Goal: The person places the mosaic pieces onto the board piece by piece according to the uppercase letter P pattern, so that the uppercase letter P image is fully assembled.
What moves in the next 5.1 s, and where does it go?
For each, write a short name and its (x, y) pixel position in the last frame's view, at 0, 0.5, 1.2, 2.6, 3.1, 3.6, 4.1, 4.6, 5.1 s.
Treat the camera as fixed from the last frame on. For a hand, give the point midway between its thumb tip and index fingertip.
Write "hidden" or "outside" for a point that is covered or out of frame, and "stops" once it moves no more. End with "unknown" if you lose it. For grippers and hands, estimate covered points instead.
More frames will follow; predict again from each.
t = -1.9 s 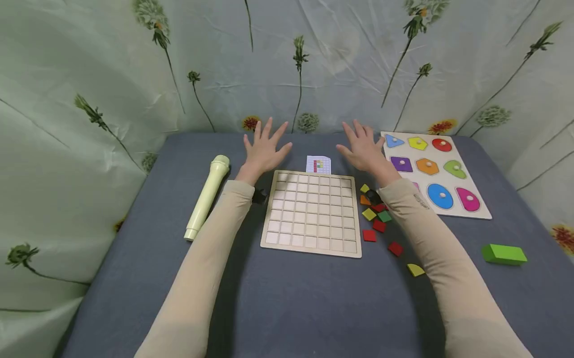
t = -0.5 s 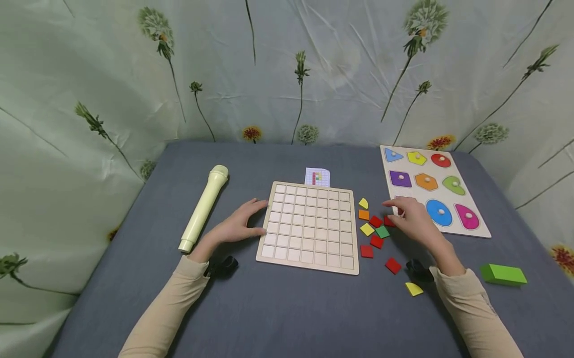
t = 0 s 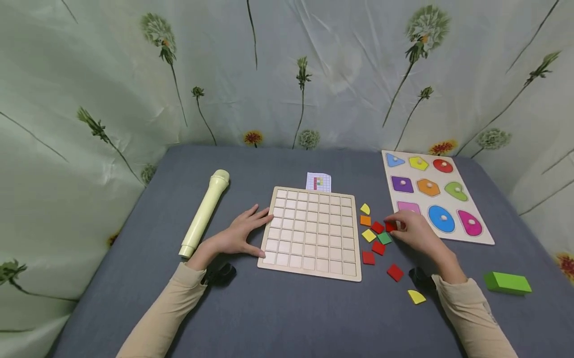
red square tile: (390, 227) (390, 226) (382, 210) (318, 204) (309, 205) stops
right hand: (387, 228) (387, 227) (377, 212) (312, 204) (302, 206) (299, 203) (326, 201) (347, 208) (368, 219)

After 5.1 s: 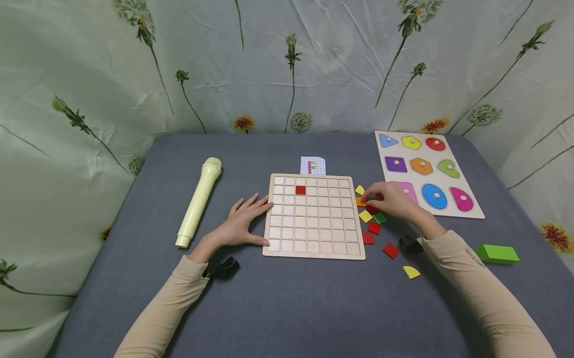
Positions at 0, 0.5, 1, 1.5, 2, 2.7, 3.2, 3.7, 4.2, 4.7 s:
red square tile: (372, 210) (372, 210) (374, 209) (374, 206) (371, 202) (360, 197) (345, 195) (334, 199) (321, 199) (311, 200)
right hand: (363, 202) (372, 208) (374, 210) (375, 207) (372, 206) (362, 201) (346, 199) (333, 201) (322, 202) (312, 201)

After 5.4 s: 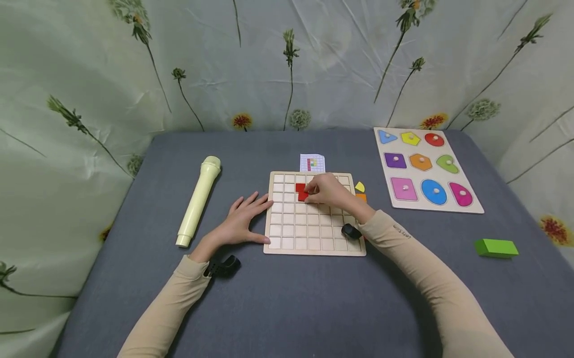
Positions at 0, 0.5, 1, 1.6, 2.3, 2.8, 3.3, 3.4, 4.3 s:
red square tile: (374, 225) (374, 225) (374, 225) (374, 225) (374, 224) (378, 225) (378, 223) (377, 223) (356, 217)
right hand: (302, 198) (303, 198) (322, 205) (350, 215) (370, 224) (376, 227) (376, 227) (376, 226) (354, 220)

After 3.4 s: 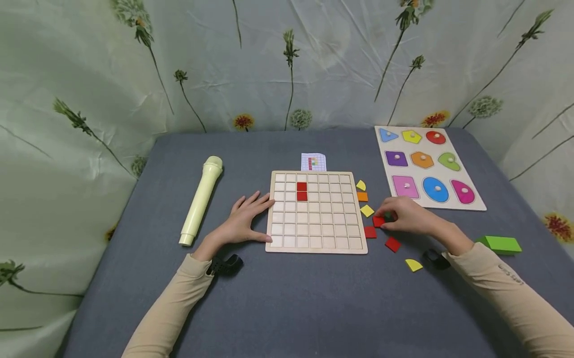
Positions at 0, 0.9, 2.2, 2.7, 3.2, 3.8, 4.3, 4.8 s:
red square tile: (378, 221) (357, 215) (320, 206) (310, 208) (305, 207) stops
right hand: (377, 224) (355, 218) (317, 208) (308, 210) (302, 209) (301, 206) (324, 206) (344, 215)

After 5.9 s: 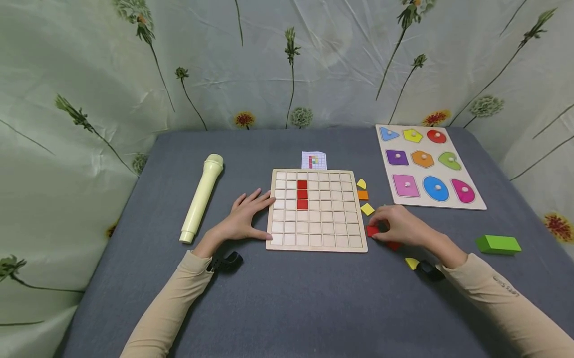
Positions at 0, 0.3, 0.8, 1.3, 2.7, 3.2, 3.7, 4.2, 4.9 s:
red square tile: (372, 231) (372, 228) (357, 221) (338, 219) (306, 215) stops
right hand: (369, 234) (368, 231) (353, 225) (334, 222) (302, 217) (298, 216) (315, 215) (337, 218) (366, 228)

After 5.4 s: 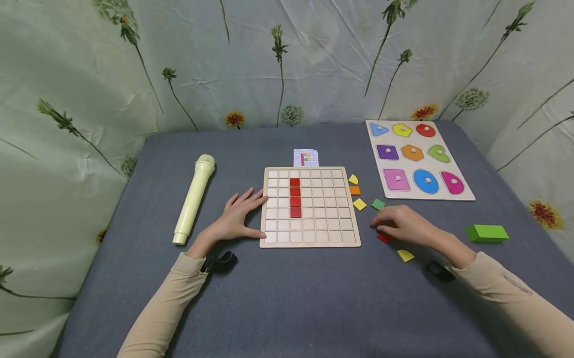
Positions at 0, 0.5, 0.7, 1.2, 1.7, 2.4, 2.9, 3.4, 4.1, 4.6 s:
red square tile: (384, 238) (387, 239) (385, 238) (375, 228) (355, 225) (330, 223) (317, 223) (304, 224) (296, 223) (296, 223)
right hand: (374, 230) (384, 241) (384, 241) (374, 233) (353, 228) (328, 226) (313, 226) (301, 226) (293, 225) (297, 219)

